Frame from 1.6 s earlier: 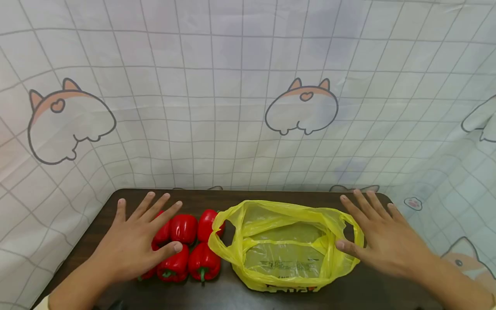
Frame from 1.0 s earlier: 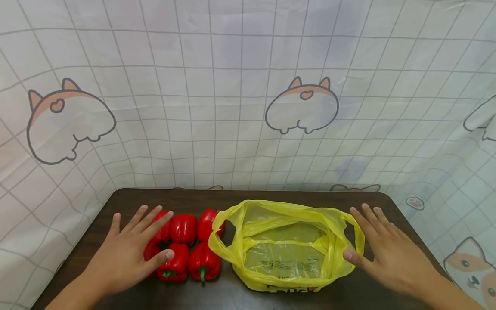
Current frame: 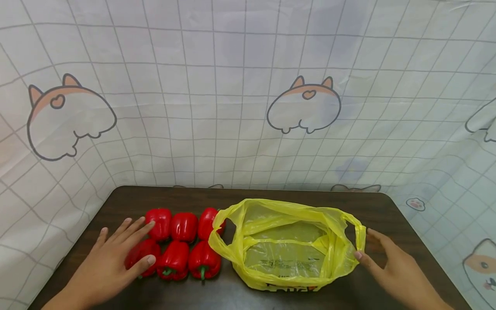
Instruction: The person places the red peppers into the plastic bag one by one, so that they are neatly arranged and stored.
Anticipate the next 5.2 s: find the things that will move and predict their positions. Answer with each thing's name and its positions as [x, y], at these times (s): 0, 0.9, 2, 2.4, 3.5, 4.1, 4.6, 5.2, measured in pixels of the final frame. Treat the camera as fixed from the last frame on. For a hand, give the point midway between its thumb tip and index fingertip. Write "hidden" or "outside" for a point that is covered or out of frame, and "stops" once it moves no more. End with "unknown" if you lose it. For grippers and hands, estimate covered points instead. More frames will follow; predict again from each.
left hand: [158, 236] [145, 243] [143, 250] [146, 251] [145, 253] [144, 255] [142, 253] [139, 250]
right hand: [356, 238] [350, 246] [348, 247] [348, 248] [344, 248] stops

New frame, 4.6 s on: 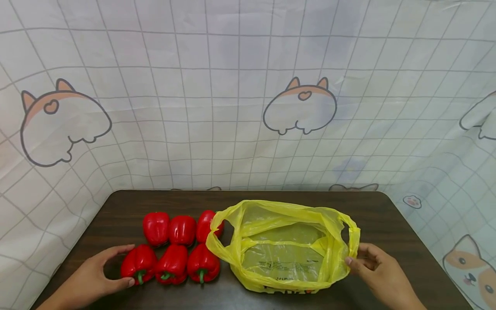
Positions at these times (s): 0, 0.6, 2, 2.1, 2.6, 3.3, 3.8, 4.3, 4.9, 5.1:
red bell pepper: [139, 264] [136, 261] [153, 246] [154, 246] [162, 243] [179, 243] [193, 243] [203, 244] [214, 244] [218, 245]
left hand: [139, 258] [136, 255] [153, 241] [154, 240] [161, 238] [176, 237] [190, 239] [199, 239] [210, 239] [215, 239]

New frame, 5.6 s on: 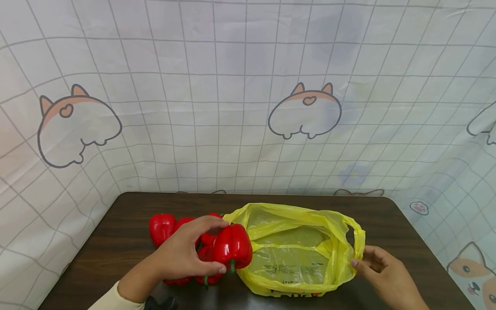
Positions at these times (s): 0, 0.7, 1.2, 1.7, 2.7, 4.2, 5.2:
red bell pepper: [232, 246] [242, 246] [251, 246] [258, 248] [265, 253] [267, 260] [263, 262]
left hand: [227, 242] [236, 241] [246, 241] [253, 243] [261, 247] [264, 254] [263, 259]

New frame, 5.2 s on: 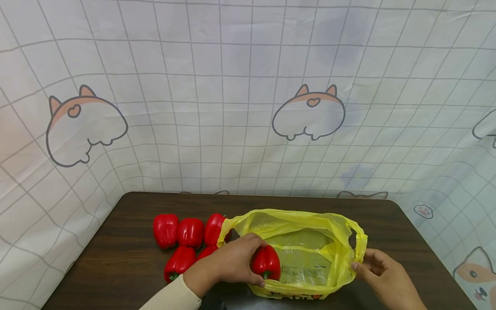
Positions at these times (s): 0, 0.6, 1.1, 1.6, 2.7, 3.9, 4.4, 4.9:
left hand: [266, 260] [263, 254] [248, 243] [230, 237] [192, 226] [167, 225] stops

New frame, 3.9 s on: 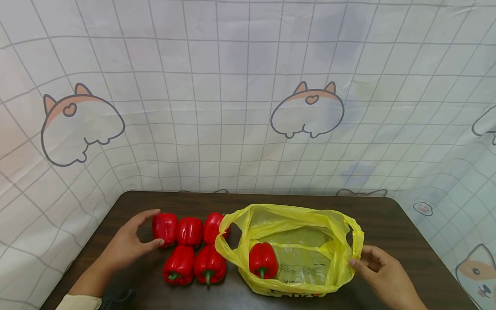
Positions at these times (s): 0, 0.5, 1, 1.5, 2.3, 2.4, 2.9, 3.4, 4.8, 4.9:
red bell pepper: [165, 229] [165, 229] [165, 228] [165, 228] [163, 221] [163, 220] [174, 216] [188, 216] [221, 214] [224, 214]
left hand: [165, 224] [164, 225] [165, 226] [164, 225] [161, 218] [162, 217] [173, 214] [185, 215] [216, 213] [219, 213]

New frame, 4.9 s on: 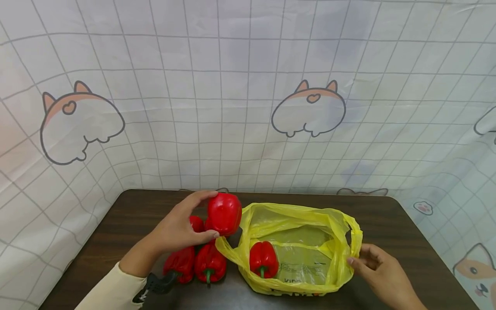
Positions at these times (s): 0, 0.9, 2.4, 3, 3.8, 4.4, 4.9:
red bell pepper: [225, 214] [250, 220] [263, 224] [262, 223] [265, 228] stops
left hand: [219, 212] [244, 218] [260, 221] [260, 219] [258, 219] [245, 219] [233, 222]

